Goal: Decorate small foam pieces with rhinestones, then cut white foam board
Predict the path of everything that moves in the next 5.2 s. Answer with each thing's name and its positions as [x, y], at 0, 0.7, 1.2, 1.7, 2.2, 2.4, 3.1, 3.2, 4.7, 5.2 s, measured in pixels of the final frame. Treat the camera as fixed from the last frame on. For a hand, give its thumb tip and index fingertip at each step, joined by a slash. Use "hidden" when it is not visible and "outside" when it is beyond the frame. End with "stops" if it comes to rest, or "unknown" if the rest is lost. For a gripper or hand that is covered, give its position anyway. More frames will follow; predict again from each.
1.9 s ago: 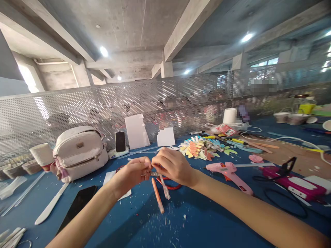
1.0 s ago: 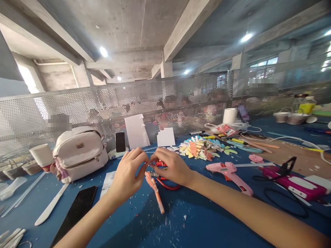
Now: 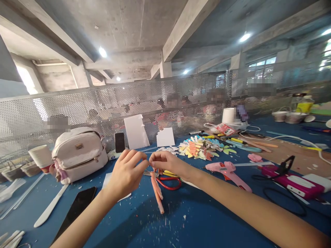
left hand: [144, 163]/[148, 167] [145, 159]/[147, 165] [148, 159]/[147, 165] [150, 158]/[149, 164] [150, 160]/[150, 165] [150, 160]/[149, 167] [150, 160]/[151, 166] [150, 161]/[151, 166] [149, 162]/[149, 167] [150, 158]/[147, 166]
right hand: [148, 164]/[152, 166] [147, 163]/[150, 163] [149, 162]/[149, 161] [150, 158]/[153, 161] [150, 160]/[153, 162] [150, 161]/[153, 163] [151, 160]/[153, 163] [151, 161]/[154, 164] [151, 158]/[152, 160] [151, 160]/[149, 160]

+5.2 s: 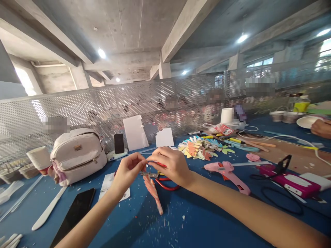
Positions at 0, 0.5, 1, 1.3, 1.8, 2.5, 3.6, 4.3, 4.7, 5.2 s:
segmented pink and white foam fish charm: [150, 187] [149, 185] [150, 187] [148, 187] [149, 185] [150, 185] [152, 183] [156, 182] [155, 186] [156, 186]
right hand: [150, 161]/[147, 161] [150, 161]/[147, 162] [148, 162]/[149, 160] [147, 163]/[148, 160] [150, 162]/[148, 160] [152, 163]/[151, 163] [153, 161]/[153, 163] [151, 158]/[151, 161] [151, 160]/[153, 163] [155, 162]/[154, 164]

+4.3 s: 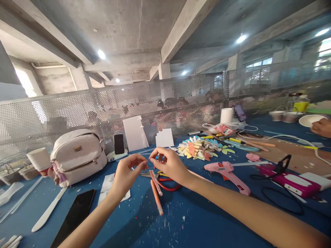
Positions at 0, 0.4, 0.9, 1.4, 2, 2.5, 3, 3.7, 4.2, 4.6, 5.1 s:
segmented pink and white foam fish charm: [156, 183] [155, 186] [156, 187] [154, 184] [154, 184] [154, 184] [153, 186] [154, 186] [150, 185] stops
left hand: [148, 161]/[148, 164] [148, 163]/[149, 166] [150, 164]/[150, 166] [150, 161]/[148, 167] [150, 161]/[148, 168] [149, 161]/[148, 168] [149, 161]/[147, 168] [149, 164]/[147, 171] stops

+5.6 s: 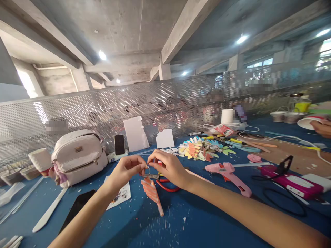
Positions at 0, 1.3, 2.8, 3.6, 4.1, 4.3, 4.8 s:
pink hot glue gun: [227, 172] [227, 172] [221, 162] [181, 160] stops
right hand: [149, 162]/[149, 165] [149, 163]/[149, 164] [214, 168]/[216, 174] [178, 167]/[191, 178] stops

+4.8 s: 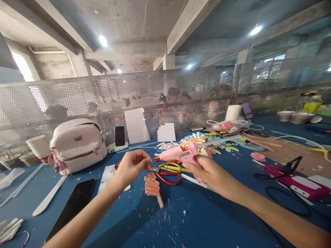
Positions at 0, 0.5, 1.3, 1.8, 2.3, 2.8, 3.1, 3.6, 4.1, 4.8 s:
pink hot glue gun: [186, 154] [188, 154] [187, 154] [186, 154] [185, 155] [185, 155] [185, 156] [190, 155] [189, 150] [214, 156]
right hand: [182, 161]/[194, 172] [184, 160]/[198, 171] [182, 159]/[197, 171] [182, 159]/[193, 170] [181, 160]/[195, 171] [181, 161]/[196, 172] [181, 162]/[195, 174] [186, 160]/[197, 171] [187, 152]/[190, 169] [210, 159]/[211, 158]

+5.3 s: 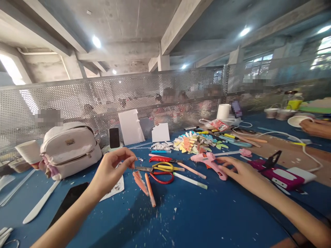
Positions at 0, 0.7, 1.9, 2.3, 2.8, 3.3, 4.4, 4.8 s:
segmented pink and white foam fish charm: [140, 183] [146, 231] [139, 218] stops
left hand: [136, 156]/[135, 164] [143, 183]/[140, 193] [137, 181]/[138, 190] stops
right hand: [218, 167]/[216, 162] [155, 172]/[150, 175] [140, 186]/[141, 186] [140, 184]/[142, 186] stops

